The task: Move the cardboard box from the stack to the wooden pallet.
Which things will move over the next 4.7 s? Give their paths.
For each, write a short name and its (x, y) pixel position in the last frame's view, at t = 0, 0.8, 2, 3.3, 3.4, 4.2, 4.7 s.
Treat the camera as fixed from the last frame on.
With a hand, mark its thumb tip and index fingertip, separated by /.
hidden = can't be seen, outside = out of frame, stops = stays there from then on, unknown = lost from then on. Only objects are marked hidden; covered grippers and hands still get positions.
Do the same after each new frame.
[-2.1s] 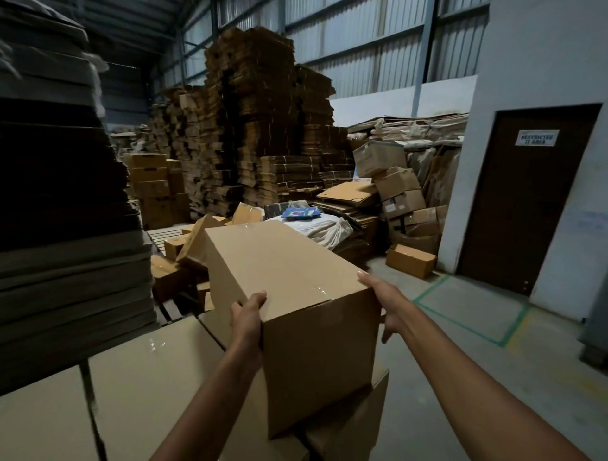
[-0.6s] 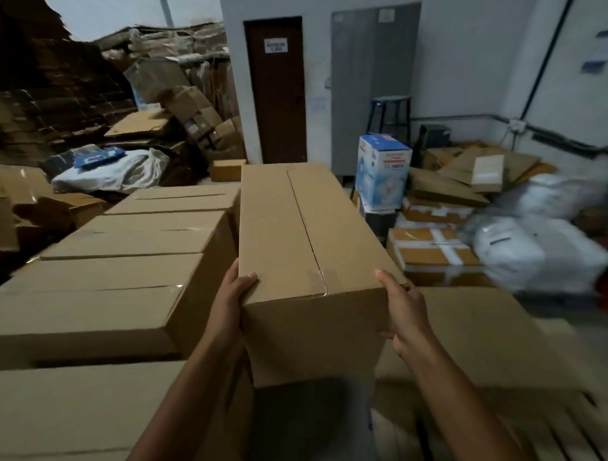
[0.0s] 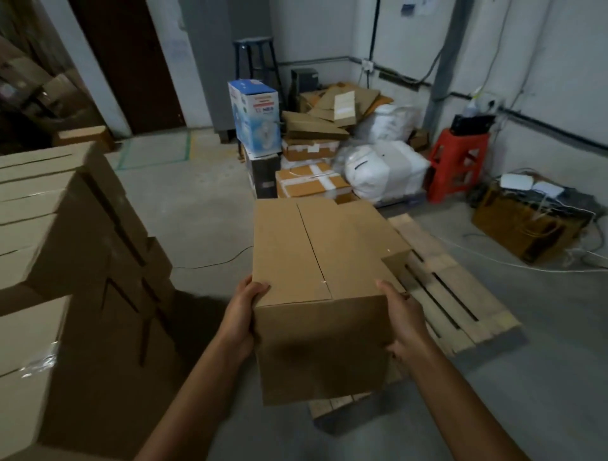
long brown cardboard box: (318, 290) (500, 256) (440, 207) (406, 227) (406, 228) (406, 227) (412, 223)
left hand: (270, 284)/(271, 273) (493, 239)/(495, 241) (453, 206)/(431, 205) (425, 249)/(404, 239) (425, 248)/(404, 239) (423, 246)/(405, 239) (426, 241)/(410, 227)
right hand: (374, 277)/(378, 294) (588, 241)/(587, 257) (472, 205)/(471, 206) (437, 238)/(437, 233) (437, 238)/(436, 234) (434, 238)/(438, 232) (440, 232)/(443, 225)

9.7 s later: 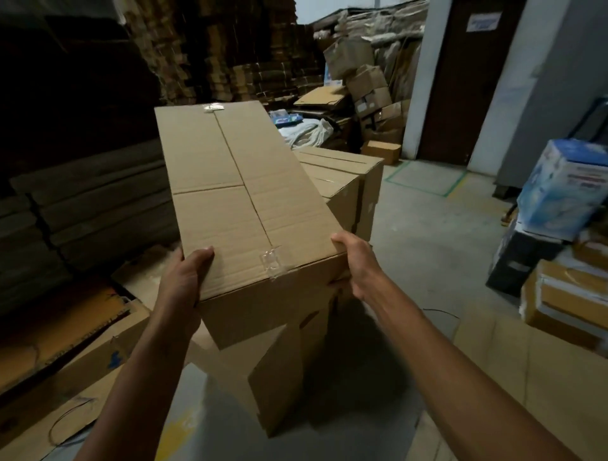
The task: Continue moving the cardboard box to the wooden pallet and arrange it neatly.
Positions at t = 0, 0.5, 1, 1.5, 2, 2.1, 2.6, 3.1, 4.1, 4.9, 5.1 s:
long brown cardboard box: (249, 209) (391, 275) outside outside outside outside outside outside outside outside outside
left hand: (210, 247)/(208, 240) (323, 327)/(319, 302) outside/(403, 451) outside outside outside outside outside outside outside outside
right hand: (333, 235)/(325, 242) (471, 349)/(510, 356) outside outside outside outside outside outside outside outside outside

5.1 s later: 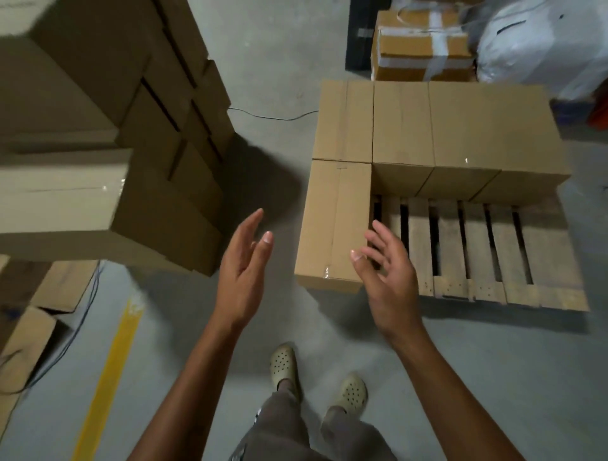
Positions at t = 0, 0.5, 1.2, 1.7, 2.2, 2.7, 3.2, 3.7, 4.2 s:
long brown cardboard box: (62, 62) (62, 62) (62, 62) (62, 62) outside outside outside outside outside
left hand: (268, 235)/(263, 209) (80, 193)/(74, 160) outside outside (1, 20)/(3, 66) outside outside outside outside
right hand: (354, 253)/(376, 219) (217, 180)/(236, 142) outside outside outside outside outside outside outside

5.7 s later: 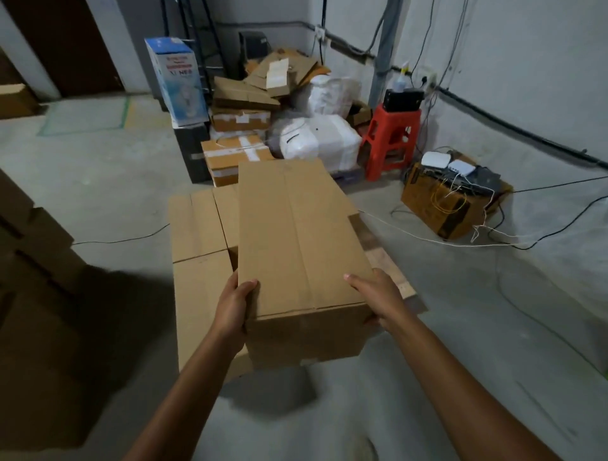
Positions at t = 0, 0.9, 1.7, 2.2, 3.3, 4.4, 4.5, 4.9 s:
long brown cardboard box: (299, 257) (290, 269) (273, 296) (264, 290) stops
left hand: (254, 282)/(256, 268) (269, 300)/(263, 293) (265, 343)/(258, 336) (260, 365)/(245, 327) (253, 358)/(243, 323) (185, 332)/(182, 339) (186, 331)/(181, 337) (255, 356)/(241, 335)
right hand: (342, 272)/(352, 276) (320, 288)/(327, 287) (303, 327)/(314, 316) (298, 342)/(302, 304) (300, 336)/(295, 304) (246, 338)/(242, 307) (247, 338)/(242, 308) (270, 350)/(253, 321)

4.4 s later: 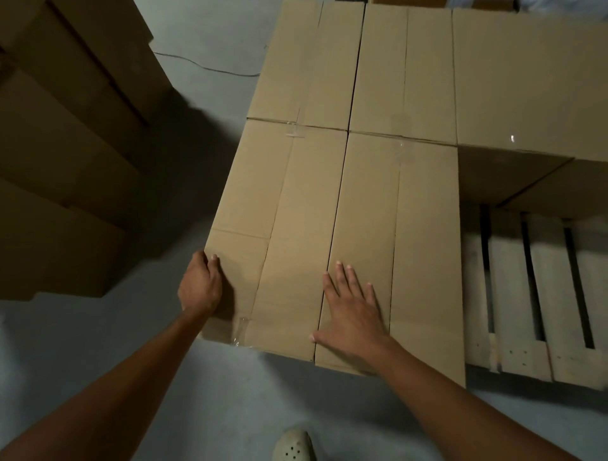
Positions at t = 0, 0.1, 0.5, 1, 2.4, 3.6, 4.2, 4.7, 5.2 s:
long brown cardboard box: (396, 252) (395, 249) (396, 253) (414, 263) (414, 263) hidden hidden hidden hidden
left hand: (213, 254)/(208, 260) (215, 254)/(207, 256) (309, 382)/(300, 315) (329, 370)/(306, 306) unknown
right hand: (308, 332)/(326, 266) (309, 332)/(326, 267) (343, 383)/(334, 305) (357, 374)/(357, 303) unknown

